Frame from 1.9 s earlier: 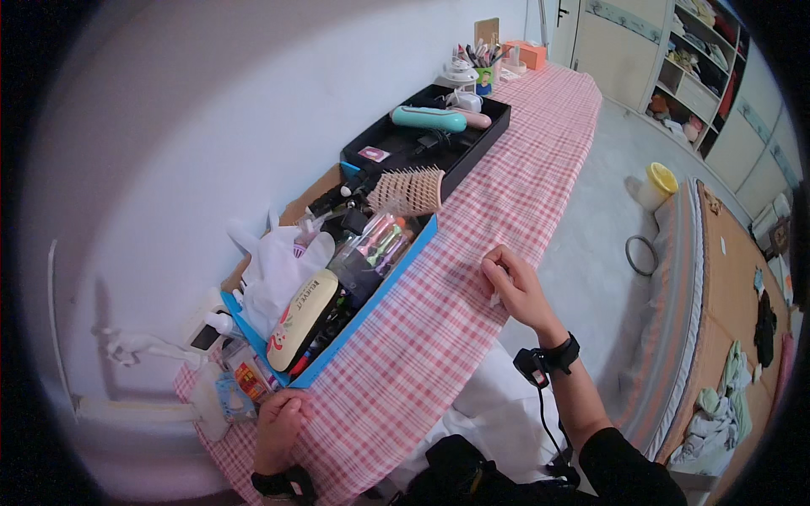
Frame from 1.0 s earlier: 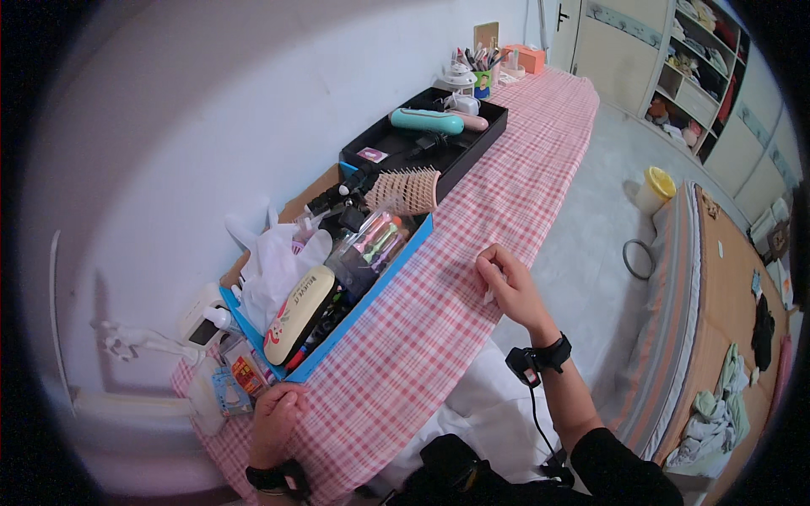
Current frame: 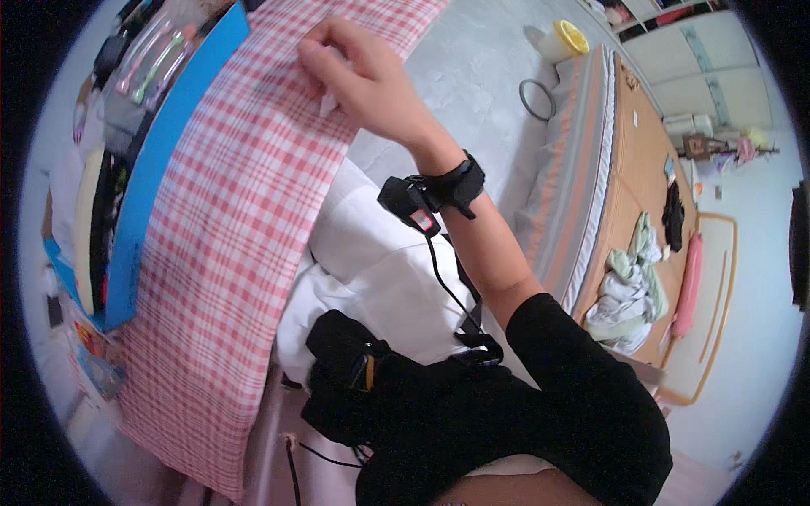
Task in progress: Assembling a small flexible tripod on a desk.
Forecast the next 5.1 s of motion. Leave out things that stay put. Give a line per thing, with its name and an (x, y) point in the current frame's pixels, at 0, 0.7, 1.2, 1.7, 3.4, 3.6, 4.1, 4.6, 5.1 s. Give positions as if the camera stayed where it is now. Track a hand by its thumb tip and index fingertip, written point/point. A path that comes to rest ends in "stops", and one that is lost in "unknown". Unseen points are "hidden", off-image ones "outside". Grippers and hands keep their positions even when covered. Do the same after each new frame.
small crumpled white tissue: (329, 104) (336, 100) (335, 99) (334, 99) (337, 104) (351, 103) (349, 96) stops
left hand: (280, 76)/(294, 74) (382, 30)/(379, 28) (393, 28)/(386, 22) (389, 48)/(381, 32) outside outside (475, 499)/(489, 477) outside outside
right hand: (304, 52)/(308, 64) (305, 55)/(309, 67) (305, 52)/(308, 66) (303, 46)/(311, 66) (313, 60)/(317, 75) (327, 59)/(332, 75) (327, 50)/(331, 68) stops

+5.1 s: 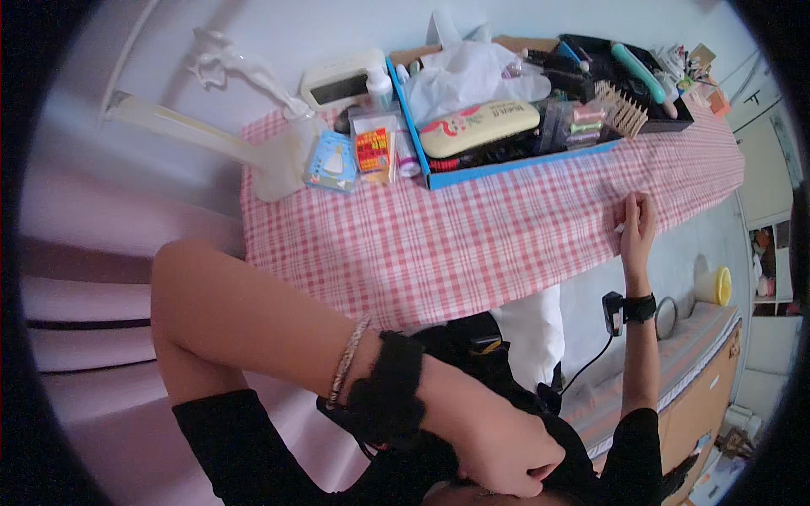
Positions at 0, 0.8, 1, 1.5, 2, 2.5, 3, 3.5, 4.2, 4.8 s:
small crumpled white tissue: (620, 228) (614, 227) (614, 228) (617, 221) (609, 216) (598, 209) (608, 190) (651, 213) hidden hidden
left hand: (524, 490)/(523, 474) outside/(477, 503) (502, 464)/(503, 440) (422, 255)/(418, 247) (390, 260)/(377, 243) (370, 232)/(365, 228) (353, 228)/(341, 234) (324, 264)/(318, 266) unknown
right hand: (631, 196)/(625, 204) (626, 197)/(619, 204) (627, 199)/(620, 205) (627, 192)/(621, 196) (614, 185)/(605, 190) (612, 184)/(598, 182) (610, 186)/(599, 187) (654, 208)/(644, 208) unknown

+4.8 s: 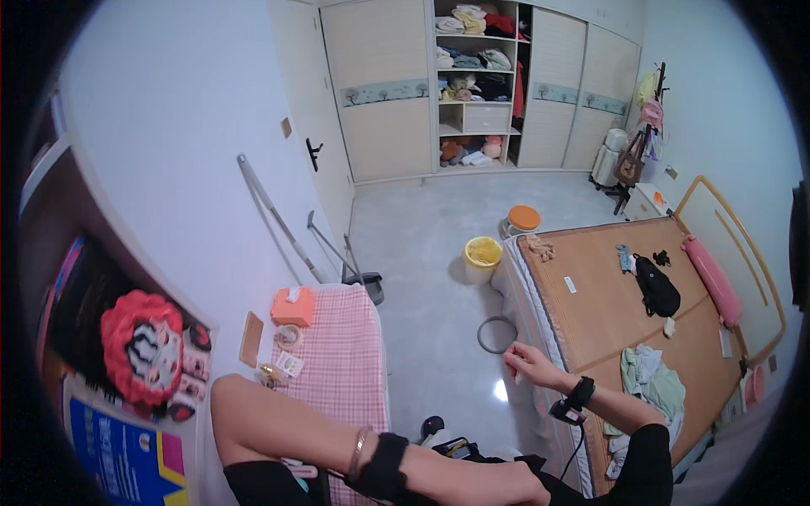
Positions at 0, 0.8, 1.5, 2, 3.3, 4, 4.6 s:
left hand: outside (453, 225)/(469, 234) (331, 204)/(341, 212) (315, 200)/(322, 207) (350, 233)/(351, 239) (352, 249)/(341, 263) (346, 265)/(330, 276)
right hand: (506, 357)/(508, 364) (528, 251)/(527, 260) (501, 214)/(499, 220) (495, 212)/(494, 216) (502, 231)/(502, 236) (466, 195)/(468, 198) (521, 238)/(522, 243)

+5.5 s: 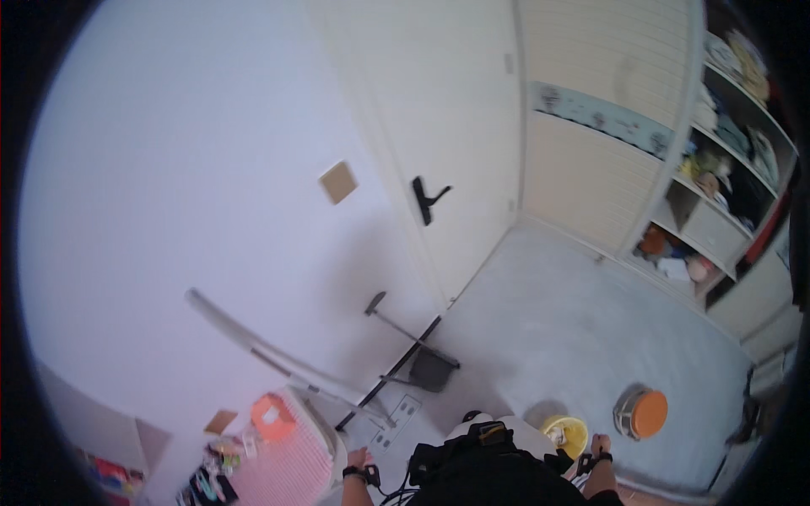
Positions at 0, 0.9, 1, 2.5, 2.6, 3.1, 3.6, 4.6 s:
grey long-handled flat mop: (281, 369) (281, 369) (281, 369) (279, 366) (279, 367) (293, 407) (304, 426) (330, 416)
left hand: (365, 446)/(367, 450) (392, 370)/(385, 361) (391, 371)/(383, 362) (241, 326)/(232, 333) (243, 330)/(241, 336) (259, 388)/(262, 400) (272, 410)/(270, 415) (312, 396)/(311, 404)
right hand: (593, 435)/(594, 440) (608, 405)/(608, 414) (609, 398)/(608, 407) (614, 428)/(616, 429) (613, 434)/(614, 435) (616, 430)/(617, 434) (594, 408)/(596, 409) (536, 342)/(538, 344)

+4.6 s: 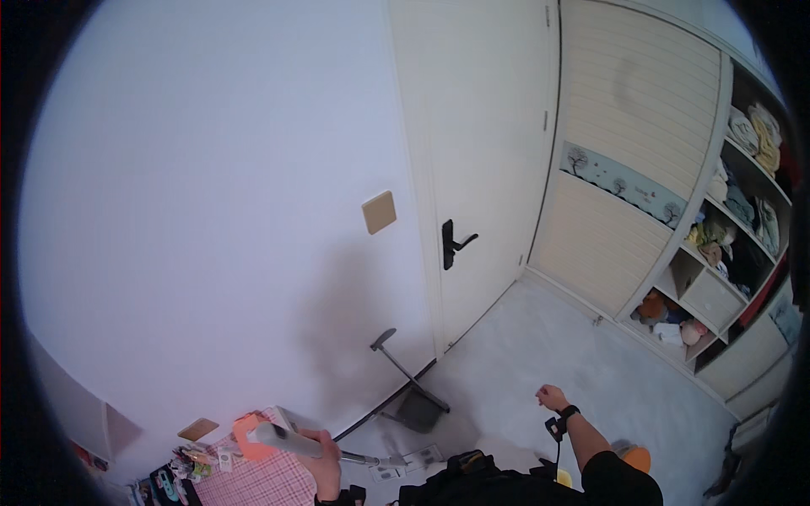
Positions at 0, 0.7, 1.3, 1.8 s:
grey long-handled flat mop: (342, 455) (420, 379) (417, 375) (410, 379)
cream door with black handle: (485, 190) (482, 163) (466, 185) (476, 183)
left hand: (322, 432)/(318, 440) (405, 429)/(404, 440) (430, 421)/(431, 427) (420, 418)/(420, 427)
right hand: (536, 395)/(538, 397) (466, 268)/(460, 247) (461, 267)/(459, 264) (474, 264)/(472, 258)

